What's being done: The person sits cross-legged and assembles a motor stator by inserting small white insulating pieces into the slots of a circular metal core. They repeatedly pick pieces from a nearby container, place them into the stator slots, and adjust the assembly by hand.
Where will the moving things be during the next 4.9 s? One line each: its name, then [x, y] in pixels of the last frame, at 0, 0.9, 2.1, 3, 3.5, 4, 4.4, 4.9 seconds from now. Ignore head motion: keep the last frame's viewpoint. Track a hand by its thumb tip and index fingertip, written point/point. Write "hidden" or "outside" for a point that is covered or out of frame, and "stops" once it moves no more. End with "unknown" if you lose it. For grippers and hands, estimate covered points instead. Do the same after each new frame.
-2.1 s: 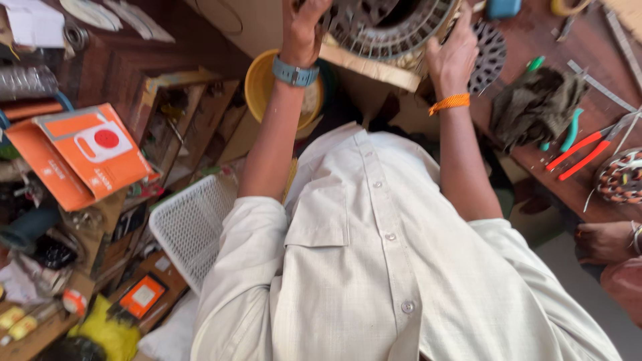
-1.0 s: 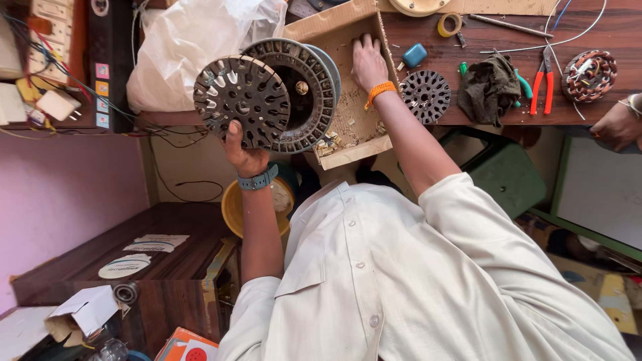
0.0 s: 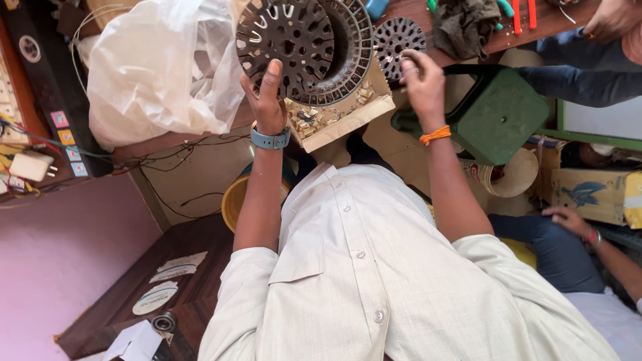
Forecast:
dark slotted stator core with white inserts: [285, 44] [299, 28] [339, 8] [336, 13] [335, 10] [332, 14] [332, 13] [321, 23]
round blue-grey fan housing with slotted rotor ring: [319, 46] [318, 31] [324, 29] stops
shallow cardboard box with scraps: [326, 72] [315, 58] [319, 49] stops
left hand: [271, 71]/[261, 59] [278, 46]/[267, 34] [320, 33]/[288, 24] [314, 46]/[297, 31] [308, 47]/[292, 33] [313, 50]/[295, 39] [321, 37]/[302, 50] [271, 27]/[291, 38]
right hand: [403, 64]/[401, 53] [370, 87]/[375, 78] [412, 69]/[412, 65] [400, 50]/[393, 48] [395, 58]/[388, 57] unknown

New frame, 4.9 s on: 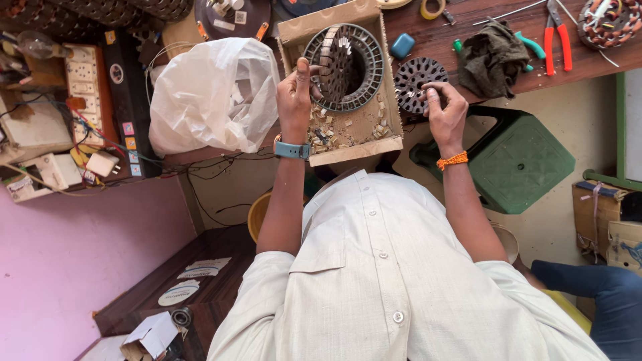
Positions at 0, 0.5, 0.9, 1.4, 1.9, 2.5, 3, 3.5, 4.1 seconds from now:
small white insulating piece: hidden hidden hidden hidden [337, 108] [331, 125] [350, 114] [342, 36] hidden
left hand: [301, 63]/[321, 72] [298, 73]/[296, 73] [288, 86]/[310, 89] [269, 103]/[293, 63] [312, 118]/[316, 97] [335, 127]/[324, 126] [334, 117]/[345, 112] [340, 66]/[322, 47] [350, 66]/[334, 34]
right hand: [430, 89]/[424, 87] [427, 90]/[421, 89] [412, 93]/[406, 91] [328, 121]/[324, 110] [339, 98]/[339, 98] [338, 122]/[336, 119] [356, 112]/[357, 110] [345, 29]/[348, 29] [351, 41]/[353, 39]

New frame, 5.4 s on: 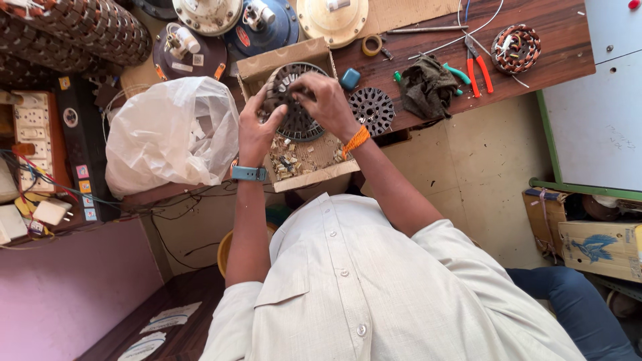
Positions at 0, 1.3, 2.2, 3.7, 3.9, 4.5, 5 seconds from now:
small white insulating piece: hidden [272, 134] [281, 156] [305, 143] [310, 137] [312, 129] [316, 126]
left hand: [285, 109]/[268, 83] [234, 135]/[244, 97] [282, 158]/[276, 158] [303, 139]/[294, 144] [309, 131]/[299, 138] [313, 122]/[300, 128] [314, 122]/[302, 125]
right hand: [296, 97]/[294, 88] [278, 127]/[275, 124] [286, 151]/[282, 149] [311, 146]/[312, 136] [315, 147]/[319, 138] [316, 142]/[319, 133] [319, 142]/[320, 133]

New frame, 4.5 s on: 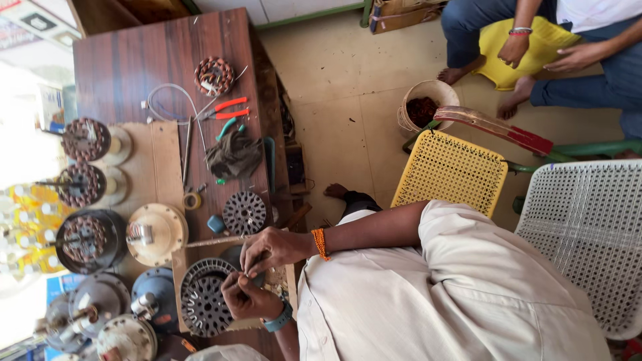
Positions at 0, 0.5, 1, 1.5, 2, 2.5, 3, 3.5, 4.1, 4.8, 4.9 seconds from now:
dark slotted stator core with white inserts: [210, 306] [210, 306] [210, 306] [210, 306] [219, 291] [208, 298] [206, 303] [210, 295] [207, 306] [219, 311] [219, 310]
small white insulating piece: [245, 276] [241, 274] [245, 273] [267, 256] [249, 273] [222, 286] [211, 292] [217, 281] hidden hidden hidden
left hand: [239, 274]/[246, 283] [237, 276]/[242, 282] [241, 275]/[245, 277] [225, 317]/[224, 314] [238, 295]/[218, 308] [229, 288]/[206, 299] [233, 289]/[208, 298] [234, 287]/[210, 294] [233, 302]/[215, 306] [219, 341]/[221, 336] [222, 340]/[227, 335]
right hand: [254, 278]/[249, 272] [253, 276]/[246, 273] [256, 275]/[252, 271] [272, 252]/[271, 251] [250, 269]/[250, 267] [221, 282]/[222, 280] [213, 289]/[210, 287] [219, 277]/[214, 276] [221, 296]/[211, 291] [246, 275]/[241, 272] [248, 276]/[243, 274]

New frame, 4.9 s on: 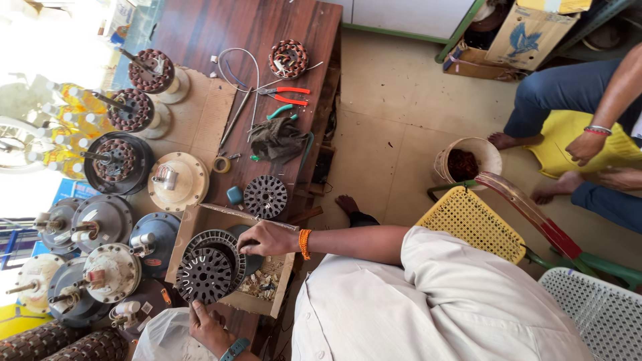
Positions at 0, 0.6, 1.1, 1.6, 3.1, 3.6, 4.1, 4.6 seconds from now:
bunch of small white insulating pieces: hidden [228, 314] [248, 299] hidden [263, 278] hidden hidden hidden
left hand: [196, 302]/[201, 299] [185, 321]/[190, 285] [202, 298]/[213, 259] [200, 302]/[219, 257] [227, 273]/[236, 252] [237, 265]/[259, 237] [258, 254]/[271, 236] [242, 255]/[263, 237]
right hand: [244, 254]/[240, 250] [234, 299]/[225, 294] [243, 297]/[237, 290] [248, 303]/[242, 292] [278, 233]/[274, 230] [274, 273]/[268, 270] [284, 267]/[274, 265] [275, 247]/[268, 246]

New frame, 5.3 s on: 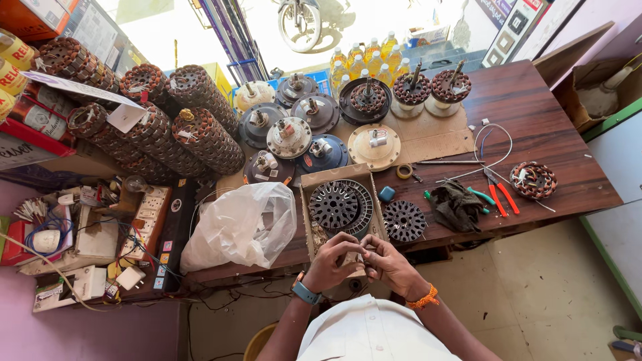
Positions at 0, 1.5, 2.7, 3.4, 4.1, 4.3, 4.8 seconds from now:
dark slotted stator core with white inserts: [334, 206] [336, 208] [334, 203] [324, 196] [322, 198] [323, 198] [327, 200]
small white insulating piece: [360, 257] [379, 247] hidden hidden hidden hidden hidden
left hand: [362, 265]/[362, 249] [322, 231]/[313, 225] [333, 219]/[326, 205] [321, 212]/[314, 195] [317, 211]/[309, 196] [320, 212]/[313, 195] [327, 217]/[320, 198]
right hand: [364, 251]/[363, 250] [385, 249]/[389, 251] [339, 202]/[340, 200] [330, 196]/[333, 192] [327, 202]/[328, 196] [329, 202]/[331, 194] [332, 204]/[335, 200]

